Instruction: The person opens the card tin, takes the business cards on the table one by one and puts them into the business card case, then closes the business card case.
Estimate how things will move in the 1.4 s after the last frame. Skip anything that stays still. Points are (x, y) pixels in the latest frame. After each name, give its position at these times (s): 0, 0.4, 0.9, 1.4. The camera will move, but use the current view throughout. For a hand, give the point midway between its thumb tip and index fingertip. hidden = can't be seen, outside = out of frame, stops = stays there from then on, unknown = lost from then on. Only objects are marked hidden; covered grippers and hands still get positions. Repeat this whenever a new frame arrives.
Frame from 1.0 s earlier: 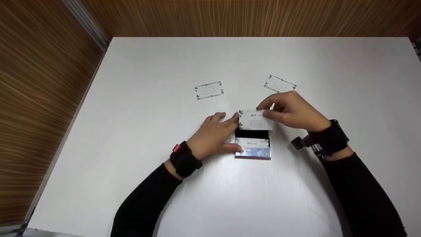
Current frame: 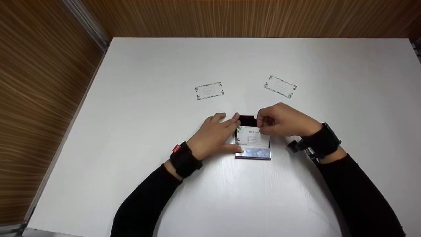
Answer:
white business card with green leaf pattern: (253, 136) (253, 143) stops
right hand: (265, 129) (265, 136) (265, 141) (270, 108)

